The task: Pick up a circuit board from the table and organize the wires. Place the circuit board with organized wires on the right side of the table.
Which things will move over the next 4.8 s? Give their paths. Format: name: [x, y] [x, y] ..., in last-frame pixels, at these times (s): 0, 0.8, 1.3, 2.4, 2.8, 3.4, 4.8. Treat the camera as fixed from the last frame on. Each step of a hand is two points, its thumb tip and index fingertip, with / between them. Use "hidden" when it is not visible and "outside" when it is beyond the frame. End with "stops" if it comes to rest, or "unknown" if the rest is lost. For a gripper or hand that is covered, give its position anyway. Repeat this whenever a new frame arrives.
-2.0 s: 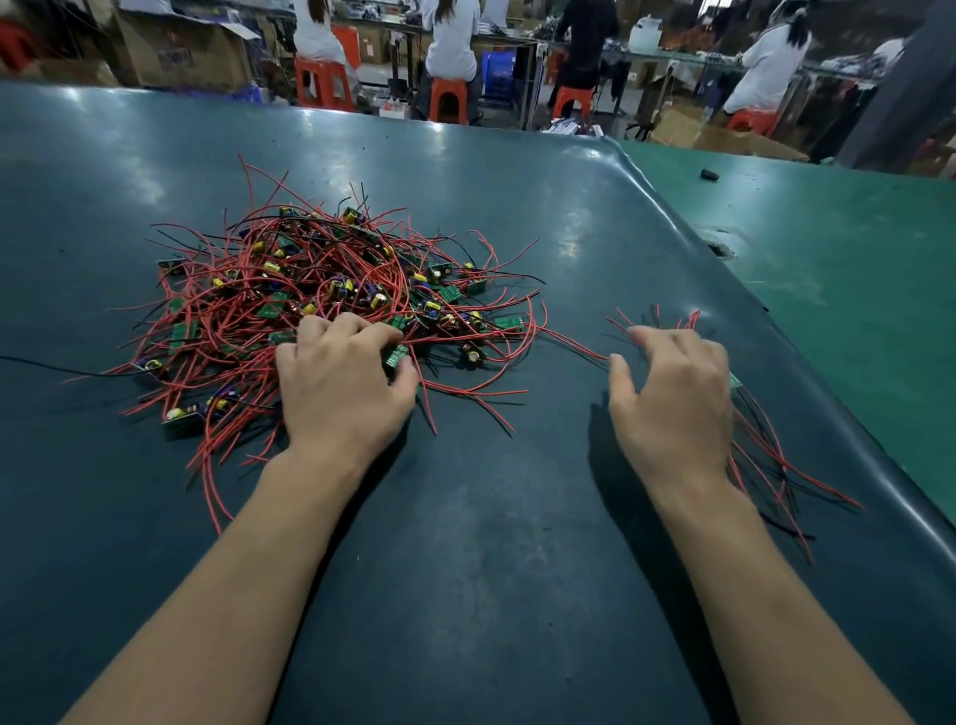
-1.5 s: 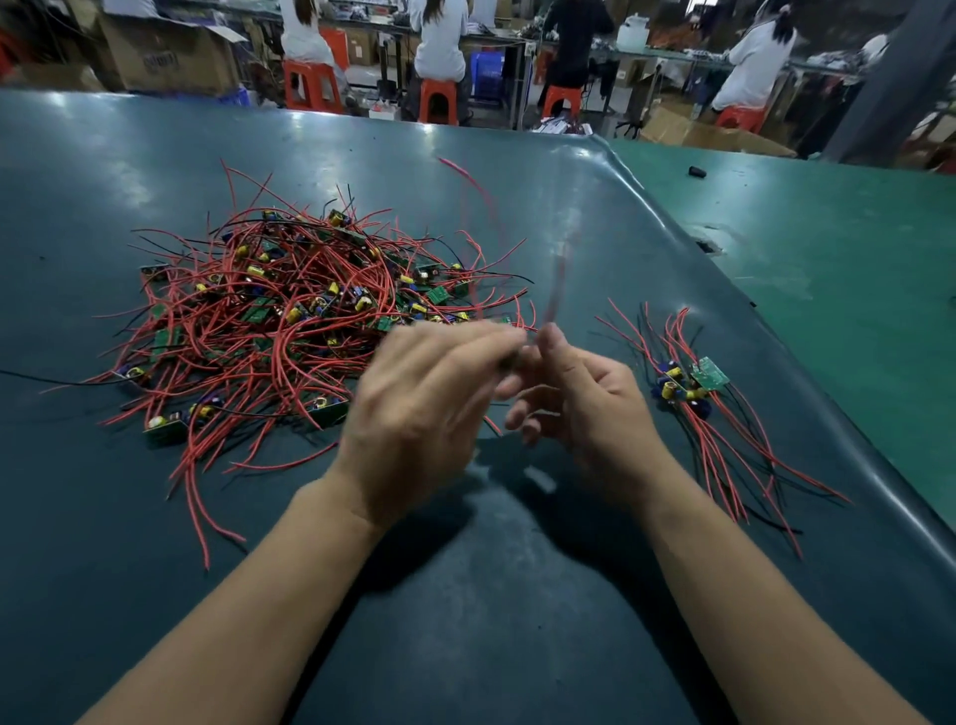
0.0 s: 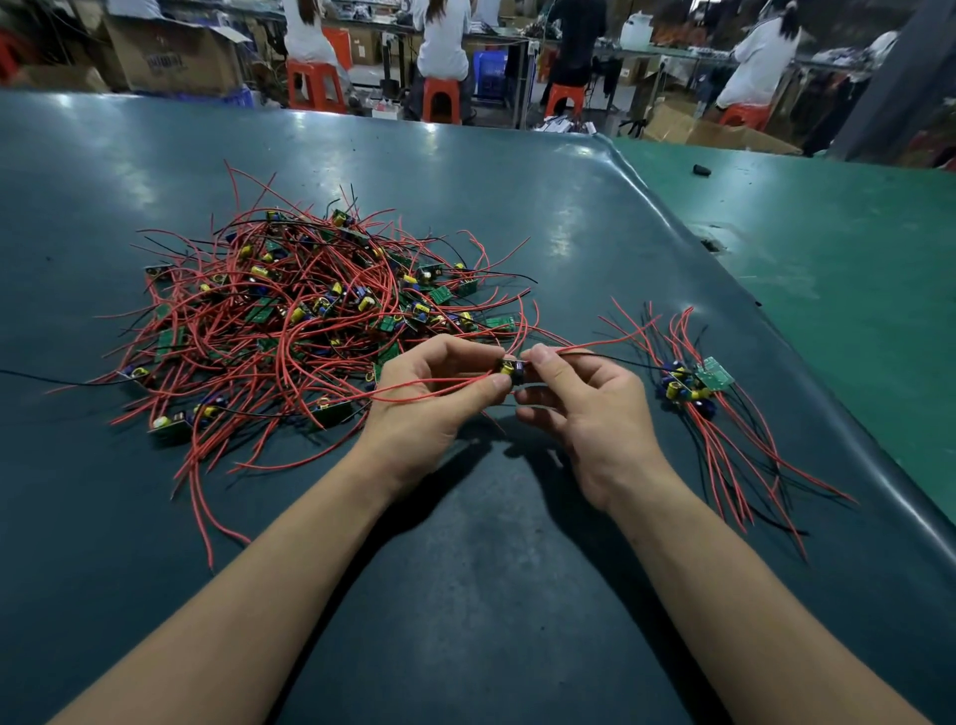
green circuit board with red wires: [512, 368] [483, 357] [436, 319] [480, 343] [511, 357] [484, 346] [693, 386]
left hand: [507, 384]/[501, 357] [498, 363]/[495, 351] [441, 314]/[428, 320] [470, 325]/[496, 328] [519, 374]/[508, 355] [481, 349]/[484, 341] [352, 328]/[334, 317]
right hand: [530, 349]/[524, 362] [604, 321]/[596, 340] [606, 317]/[577, 336] [482, 380]/[479, 356] [526, 342]/[507, 347] [626, 312]/[608, 325] [629, 329]/[602, 361]

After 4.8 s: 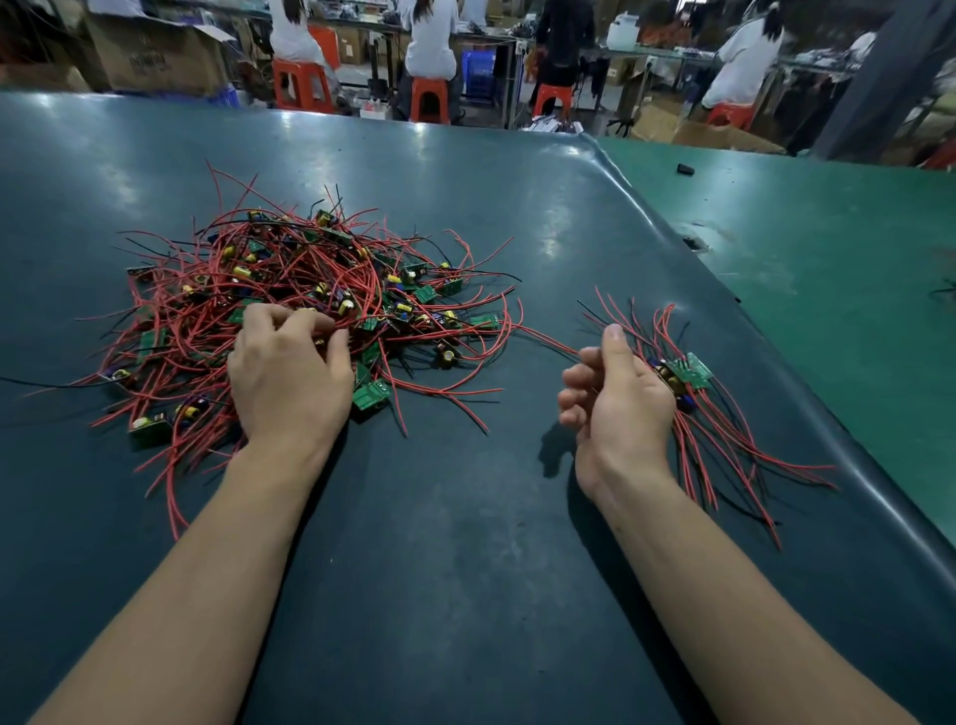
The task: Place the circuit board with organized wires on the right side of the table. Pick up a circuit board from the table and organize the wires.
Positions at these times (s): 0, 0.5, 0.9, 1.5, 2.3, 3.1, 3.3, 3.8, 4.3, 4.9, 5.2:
green circuit board with red wires: hidden [281, 311] [484, 339] [565, 334] [541, 339] [491, 362] [475, 352] [444, 336] [518, 336] [484, 368] [462, 354]
left hand: [337, 328]/[320, 317] [333, 314]/[325, 311] [458, 352]/[470, 345] [452, 360]/[453, 310] [426, 313]/[401, 284] [509, 369]/[501, 357] [492, 356]/[485, 346] [469, 336]/[426, 328] [500, 370]/[499, 362] [503, 373]/[504, 373] [488, 359]/[488, 363]
right hand: [610, 326]/[584, 357] [599, 321]/[576, 358] [526, 321]/[483, 352] [571, 312]/[538, 318] [545, 334]/[542, 318] [522, 333]/[513, 347] [601, 312]/[589, 317] [609, 315]/[601, 317] [535, 332]/[519, 324] [510, 342]/[500, 348] [578, 317]/[565, 324]

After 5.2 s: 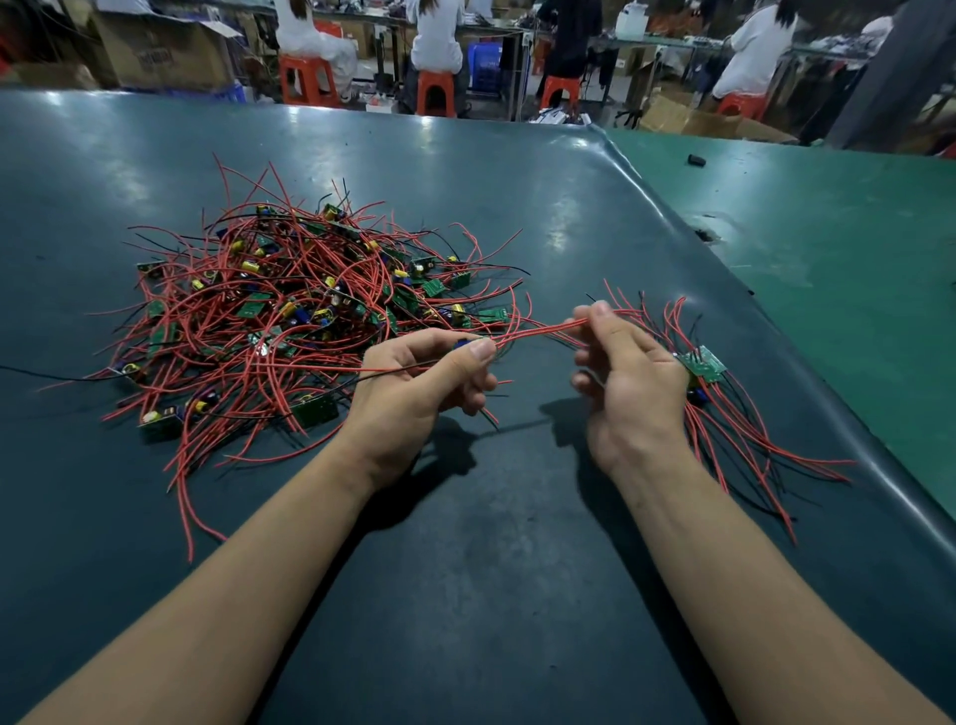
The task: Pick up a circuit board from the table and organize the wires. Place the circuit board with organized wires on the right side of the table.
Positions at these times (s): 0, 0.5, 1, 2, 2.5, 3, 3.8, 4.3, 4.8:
green circuit board with red wires: [471, 347] [440, 315] [512, 335] [695, 347] stops
green circuit board with red wires: hidden hidden hidden hidden [480, 324] [557, 310] [559, 321] [570, 312] [497, 342]
left hand: [498, 351]/[498, 355] [460, 323]/[463, 325] [479, 379]/[499, 315] [380, 323]/[366, 337] [459, 339]/[460, 329] [460, 351]/[455, 340] [447, 313]/[418, 336] [476, 328]/[410, 263] [477, 338]/[485, 332]
right hand: [589, 309]/[576, 316] [657, 310]/[641, 319] [504, 351]/[504, 335] [625, 362]/[600, 322] [531, 321]/[498, 340] [525, 338]/[531, 329] [546, 327]/[554, 318] [565, 319]/[572, 305] [514, 339]/[502, 320]

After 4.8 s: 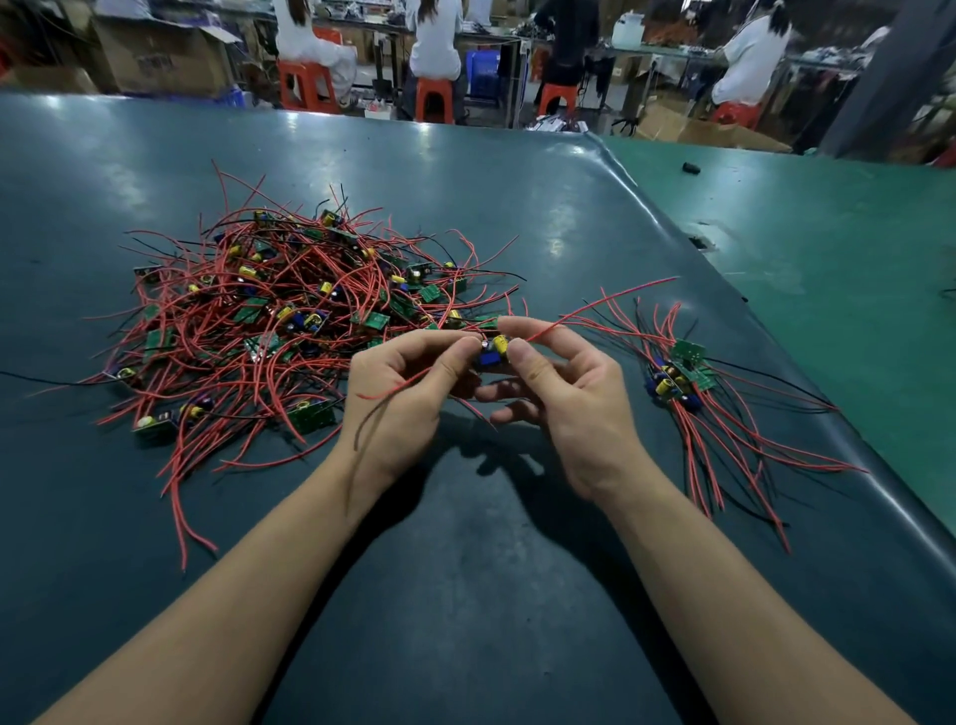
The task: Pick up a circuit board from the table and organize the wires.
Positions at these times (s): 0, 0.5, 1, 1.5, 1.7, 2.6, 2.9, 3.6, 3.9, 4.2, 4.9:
green circuit board with red wires: [491, 348] [496, 352] [467, 336] [419, 309] [459, 335] [497, 353] [500, 344] [493, 358] stops
left hand: [472, 345]/[480, 338] [484, 352]/[483, 340] [461, 345]/[468, 334] [412, 311]/[396, 306] [468, 354]/[448, 336] [471, 327]/[474, 366] [472, 345]/[474, 348] [493, 368]/[492, 346] [494, 367]/[487, 350] [486, 368]/[488, 355] [462, 311]/[474, 377]
right hand: [509, 346]/[497, 327] [514, 343]/[525, 343] [574, 315]/[572, 325] [659, 309]/[644, 323] [481, 374]/[473, 331] [525, 336]/[515, 336] [524, 337]/[520, 313] [510, 353]/[513, 347] [517, 338]/[512, 356] [587, 311]/[578, 325] [492, 355]/[492, 345]

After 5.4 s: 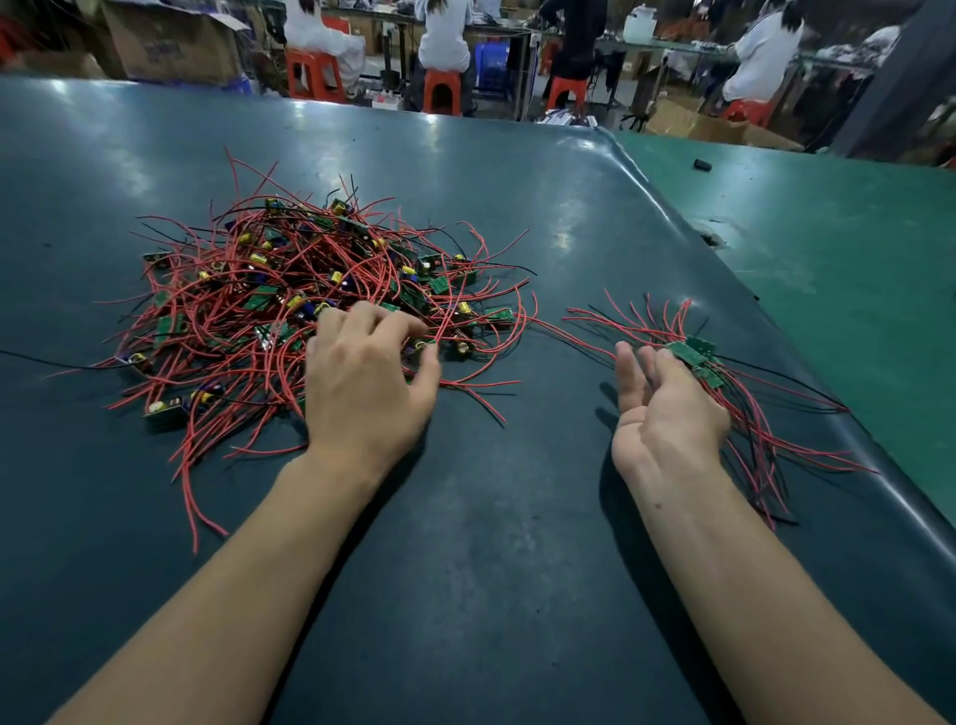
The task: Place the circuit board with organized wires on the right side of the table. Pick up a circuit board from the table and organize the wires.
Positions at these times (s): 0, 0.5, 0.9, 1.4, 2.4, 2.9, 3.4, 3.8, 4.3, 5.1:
green circuit board with red wires: [414, 353] [463, 315] [517, 338] [500, 351] [521, 346] [492, 338] [495, 340] [458, 312] [467, 347] [522, 370]
left hand: [433, 341]/[419, 333] [450, 328]/[447, 296] [500, 336]/[482, 325] [487, 322]/[484, 346] [518, 350]/[507, 340] [486, 339]/[486, 331] [488, 341]/[491, 333] [447, 300]/[454, 324] [463, 302]/[516, 331] [528, 368]/[529, 394]
right hand: [651, 349]/[659, 355] [527, 328]/[509, 348] [534, 332]/[537, 340] [517, 338]/[520, 348] [528, 330]/[524, 346] [621, 302]/[603, 318] [682, 293]/[646, 311] [692, 289]/[651, 307] [531, 328]/[497, 340] [519, 342]/[524, 361]

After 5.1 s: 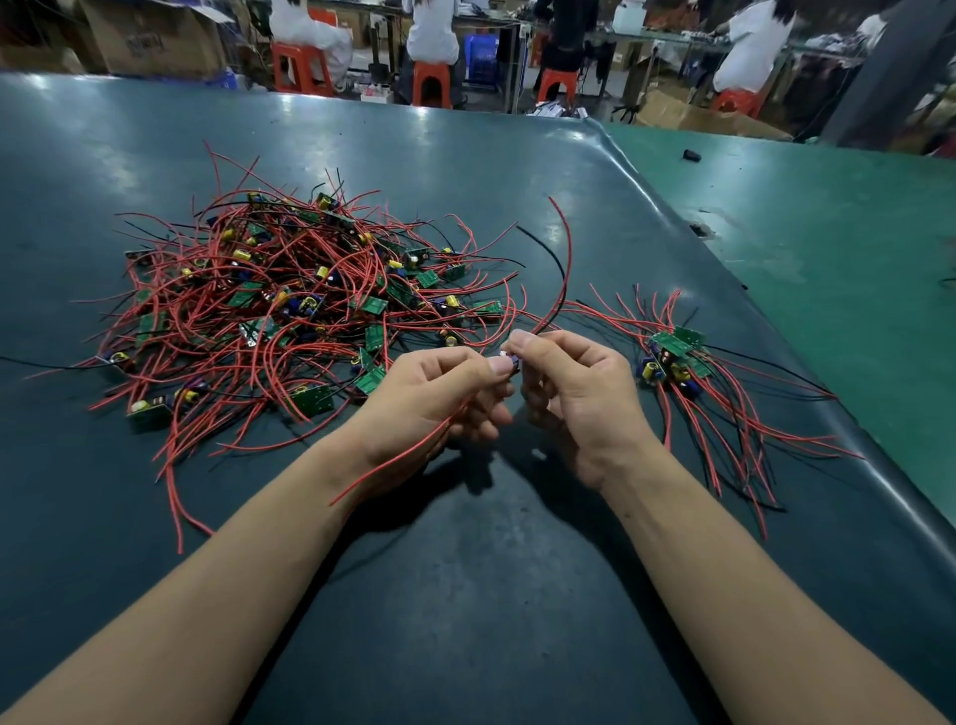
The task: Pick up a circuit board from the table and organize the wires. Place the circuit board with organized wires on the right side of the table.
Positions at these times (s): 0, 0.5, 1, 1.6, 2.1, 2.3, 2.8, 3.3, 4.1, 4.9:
green circuit board with red wires: [509, 363] [515, 382] [508, 357] [509, 356] [543, 335] [583, 342] [676, 356] stops
green circuit board with red wires: hidden hidden hidden hidden hidden hidden hidden hidden [524, 345] [544, 320]
left hand: [515, 361]/[517, 387] [515, 387]/[507, 410] [503, 354]/[513, 382] [514, 352]/[511, 385] [493, 365]/[514, 347] [483, 362]/[492, 359] [396, 340]/[360, 327] [381, 317]/[371, 314] [406, 293]/[404, 293] [367, 276]/[342, 257]
right hand: [507, 336]/[512, 354] [622, 299]/[622, 307] [512, 325]/[487, 352] [647, 285]/[627, 290] [538, 324]/[543, 325] [641, 303]/[661, 313] [547, 346]/[548, 343] [532, 354]/[532, 355] [531, 328]/[534, 315] [555, 325]/[551, 309]

